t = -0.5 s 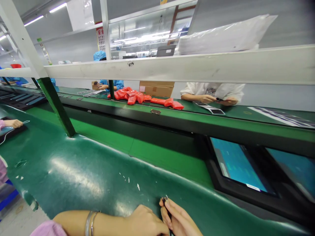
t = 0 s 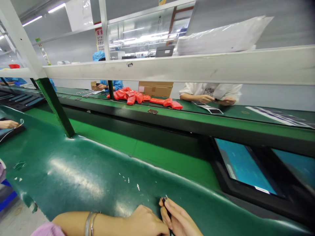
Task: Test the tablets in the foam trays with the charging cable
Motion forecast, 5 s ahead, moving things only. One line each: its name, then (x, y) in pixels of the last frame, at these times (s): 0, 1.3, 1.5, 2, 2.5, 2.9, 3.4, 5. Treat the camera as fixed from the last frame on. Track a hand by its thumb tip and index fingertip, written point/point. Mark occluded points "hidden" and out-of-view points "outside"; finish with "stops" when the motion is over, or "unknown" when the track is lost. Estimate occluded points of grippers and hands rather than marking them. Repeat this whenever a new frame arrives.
black charging cable with dark plug: (166, 206) (167, 208) (166, 208) (166, 209) (166, 209) (165, 208) (165, 209) (161, 202)
black charging cable with light plug: (168, 206) (169, 208) (168, 208) (168, 209) (167, 209) (167, 208) (167, 209) (163, 202)
left hand: outside outside outside outside outside outside outside (68, 132)/(64, 131)
right hand: (167, 200)/(160, 206) (167, 201)/(160, 206) (166, 200)/(160, 205) (166, 200)/(160, 206) (165, 200)/(159, 205) (165, 200)/(160, 205) (166, 200)/(159, 205) (161, 196)/(158, 204)

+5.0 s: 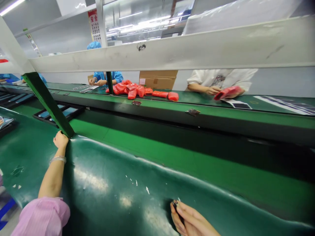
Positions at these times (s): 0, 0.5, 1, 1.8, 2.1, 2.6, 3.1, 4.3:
black foam tray: (59, 113) (59, 113) (59, 113) (59, 113) (59, 113) (59, 113) (59, 113) (83, 122)
black tablet: (67, 113) (67, 113) (67, 113) (67, 113) (67, 113) (67, 113) (67, 113) (93, 121)
black tablet: (50, 112) (50, 112) (50, 112) (50, 112) (50, 112) (50, 112) (50, 112) (74, 120)
black charging cable with dark plug: (178, 212) (179, 214) (182, 217) outside outside outside outside outside
black charging cable with light plug: (180, 212) (181, 214) (184, 218) outside outside outside outside outside
left hand: (67, 133)/(63, 132) (66, 132)/(62, 130) (64, 128)/(61, 129) (113, 158)/(114, 148) (174, 227)/(177, 213) (168, 224)/(173, 210) (169, 227)/(175, 212) (92, 130)/(88, 128)
right hand: (177, 205)/(173, 214) (178, 207)/(174, 214) (181, 208)/(177, 213) (182, 213)/(174, 217) (182, 212)/(176, 219) (181, 211)/(175, 218) (182, 212)/(175, 218) (190, 218)/(184, 222)

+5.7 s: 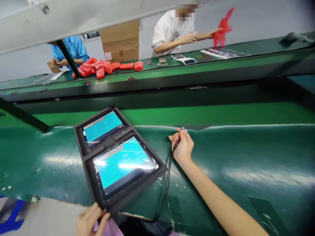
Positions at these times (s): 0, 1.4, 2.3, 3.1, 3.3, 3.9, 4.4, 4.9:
black foam tray: (114, 155) (104, 181) stops
black tablet: (124, 167) (106, 204) (106, 204) (106, 204) (106, 204) (106, 204) (112, 199) (113, 200)
black tablet: (102, 128) (106, 144) stops
black charging cable with dark plug: (167, 174) (165, 174) (164, 172) (163, 172) (162, 171) (164, 170) (160, 176) (164, 181)
black charging cable with light plug: (170, 174) (171, 175) (169, 174) (169, 175) (168, 174) (169, 173) (165, 178) (169, 182)
left hand: (102, 214)/(107, 214) (106, 156)/(104, 133) (105, 225)/(115, 176) (103, 230)/(115, 188) (100, 186)/(104, 170) (109, 205)/(102, 179) (112, 187)/(105, 177) (106, 144)/(107, 138)
right hand: (183, 129)/(178, 131) (173, 130)/(169, 133) (171, 130)/(168, 133) (170, 130)/(168, 133) (170, 131)/(168, 134) (170, 130)/(168, 133) (158, 133)/(156, 136) (154, 141)/(157, 145)

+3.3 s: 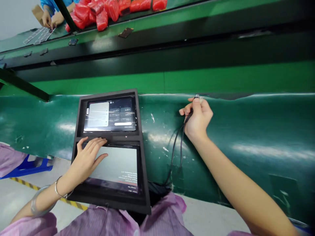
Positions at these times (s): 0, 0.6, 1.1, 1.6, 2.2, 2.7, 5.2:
black tablet: (111, 168) (111, 168) (117, 165) (120, 165) stops
black tablet: (110, 115) (110, 115) (110, 115) (110, 115) (110, 115) (110, 115) (120, 119)
black charging cable with dark plug: (174, 144) (178, 143) (174, 150) (180, 155) (179, 156) (179, 155) (176, 150)
black charging cable with light plug: (181, 147) (183, 147) (178, 152) (184, 157) (184, 157) (183, 158) (178, 161)
left hand: (105, 153)/(109, 141) (115, 169)/(107, 147) (117, 156)/(109, 147) (109, 114)/(110, 108) (125, 143)/(129, 137) (130, 153)/(131, 139) (123, 95)/(122, 98)
right hand: (197, 97)/(191, 102) (198, 96)/(192, 101) (178, 101)/(174, 104) (170, 111)/(173, 116) (169, 113)/(173, 116) (169, 113)/(172, 117) (158, 105)/(161, 109)

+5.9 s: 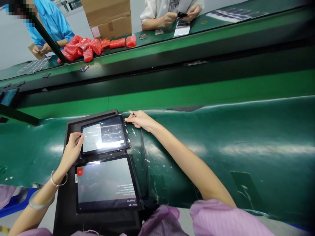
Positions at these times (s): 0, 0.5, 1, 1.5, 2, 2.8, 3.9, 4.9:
black tablet: (107, 184) (107, 184) (107, 184) (104, 182) (108, 190) stops
black charging cable with light plug: (147, 165) (145, 163) (159, 196) (160, 197) (164, 199) (162, 189) stops
left hand: (83, 137)/(81, 135) (62, 156)/(63, 152) (69, 187)/(70, 176) (74, 187)/(73, 177) (92, 208)/(79, 177) (121, 195)/(127, 173) (117, 162)/(115, 143) (76, 135)/(75, 126)
right hand: (123, 120)/(132, 121) (150, 130)/(144, 130) (136, 164)/(138, 171) (133, 165)/(138, 171) (139, 169)/(142, 177) (141, 134)/(140, 140) (141, 135)/(140, 141) (139, 137)/(139, 142)

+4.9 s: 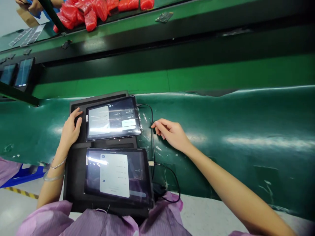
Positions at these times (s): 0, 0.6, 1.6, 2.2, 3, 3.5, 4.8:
left hand: (81, 118)/(79, 108) (83, 120)/(82, 110) (90, 152)/(84, 123) (82, 141)/(77, 127) (81, 140)/(77, 127) (81, 141)/(78, 129) (82, 144)/(79, 132)
right hand: (155, 122)/(153, 129) (155, 123)/(152, 129) (154, 123)/(152, 130) (143, 134)/(135, 129) (154, 131)/(142, 122) (160, 149)/(150, 142) (127, 133)/(124, 116)

